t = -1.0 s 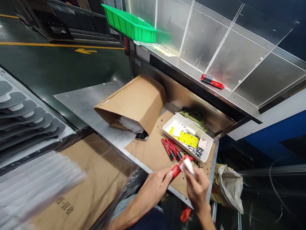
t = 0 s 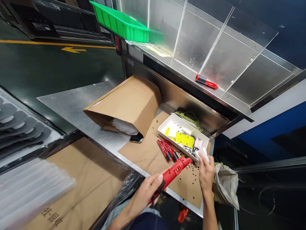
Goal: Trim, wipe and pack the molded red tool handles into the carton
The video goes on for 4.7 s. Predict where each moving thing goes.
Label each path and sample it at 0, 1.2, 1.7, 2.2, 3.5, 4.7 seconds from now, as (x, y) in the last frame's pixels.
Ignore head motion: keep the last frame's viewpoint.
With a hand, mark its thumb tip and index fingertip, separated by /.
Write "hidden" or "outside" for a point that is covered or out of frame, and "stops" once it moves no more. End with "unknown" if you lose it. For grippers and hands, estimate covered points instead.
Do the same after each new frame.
red and black tool handle: (170, 175) (146, 156) (149, 149) stops
red and black tool handle: (171, 151) (171, 151) (172, 155) (174, 164) (182, 167) (184, 175)
white wiping pad: (203, 155) (177, 157) (187, 163) (202, 172) (187, 164) (202, 158)
left hand: (164, 172)/(171, 168) (144, 159)/(143, 152) (156, 161)/(154, 154) (172, 164)/(176, 171) (175, 161)/(184, 176) (179, 167)/(186, 180)
right hand: (198, 161)/(195, 154) (176, 160)/(180, 155) unknown

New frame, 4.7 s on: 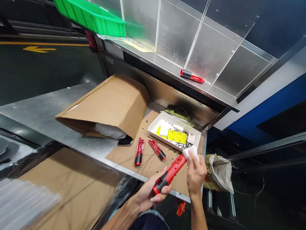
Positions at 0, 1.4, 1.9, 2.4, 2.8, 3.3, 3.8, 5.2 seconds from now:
red and black tool handle: (170, 174) (171, 176) (165, 176) (134, 170) (148, 157) stops
red and black tool handle: (157, 150) (157, 150) (157, 150) (156, 151) (164, 159) (167, 161) (181, 170) (179, 153)
white wiping pad: (191, 153) (184, 161) (185, 155) (162, 155) (173, 165) (196, 168) (198, 154) (176, 157)
left hand: (168, 166)/(177, 178) (170, 177)/(175, 168) (161, 170)/(170, 173) (135, 168)/(134, 165) (156, 162)/(149, 154) (169, 160)/(173, 163) (181, 158)/(183, 175) (171, 143)/(183, 149)
right hand: (190, 159)/(188, 151) (187, 162)/(183, 155) (186, 161)/(183, 153) (161, 161)/(167, 151) (168, 168)/(171, 162) (194, 172)/(193, 162) (195, 162)/(192, 154) (182, 156)/(178, 150)

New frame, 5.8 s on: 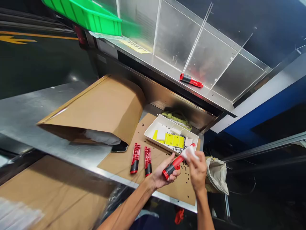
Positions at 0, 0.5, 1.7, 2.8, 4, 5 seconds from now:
red and black tool handle: (177, 163) (177, 160) (183, 161) (178, 165) (163, 172) (154, 172)
white wiping pad: (189, 153) (185, 155) (194, 157) (193, 151) (176, 152) (155, 174)
left hand: (175, 153)/(180, 166) (177, 151)/(181, 166) (184, 170)/(184, 155) (175, 172)/(178, 163) (168, 175)/(167, 159) (141, 160)/(159, 162)
right hand: (188, 160)/(183, 155) (187, 159)/(182, 154) (196, 161)/(192, 156) (191, 153)/(188, 148) (175, 160)/(170, 155) (159, 178)/(153, 170)

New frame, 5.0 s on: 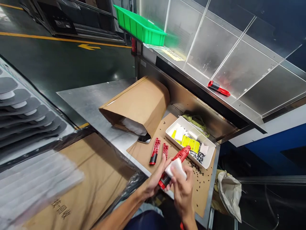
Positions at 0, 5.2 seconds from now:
red and black tool handle: (174, 167) outside
white wiping pad: (176, 169) (199, 147)
orange air blow gun: (182, 226) outside
left hand: (166, 153)/(178, 159) (174, 229)/outside
right hand: (179, 174)/(175, 165) outside

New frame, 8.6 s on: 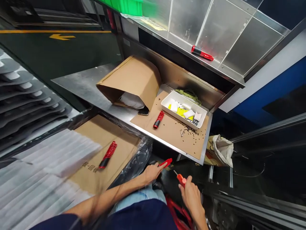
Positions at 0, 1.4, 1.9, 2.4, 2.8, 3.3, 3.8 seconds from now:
red and black tool handle: (158, 119) (158, 119) (157, 116) (168, 167) (169, 168) (166, 169) (167, 170)
red and black tool handle: (164, 165) (120, 153) (117, 154) stops
orange air blow gun: (181, 180) (175, 188) (177, 185) (176, 198) (189, 184) (185, 189) (178, 191)
left hand: (164, 170)/(166, 164) (124, 154)/(118, 150) (160, 119)/(157, 117) (171, 162)/(171, 169) (167, 170)/(169, 166) (166, 165)/(167, 167) (168, 163)/(169, 166)
right hand: (184, 184)/(186, 182) (176, 192)/(176, 188) (178, 190)/(178, 183) (181, 208)/(183, 195) (191, 190)/(193, 187) (187, 196)/(190, 191) (183, 197)/(185, 191)

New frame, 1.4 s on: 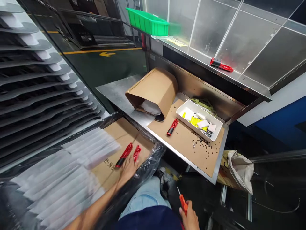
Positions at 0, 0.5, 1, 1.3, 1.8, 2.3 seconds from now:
red and black tool handle: (172, 127) (172, 125) (177, 179) (176, 179) (174, 180) (175, 181)
orange air blow gun: (184, 204) (186, 201) (184, 217) (199, 205) (194, 210) (187, 209)
left hand: (139, 157)/(135, 152) (175, 127)/(172, 124) (182, 173)/(181, 181) (176, 182)/(180, 177) (176, 176)/(178, 178) (178, 174)/(179, 178)
right hand: (184, 209)/(185, 204) (186, 208)/(187, 199) outside/(192, 215) (202, 213)/(204, 209) (197, 219)/(200, 213) (192, 219)/(194, 212)

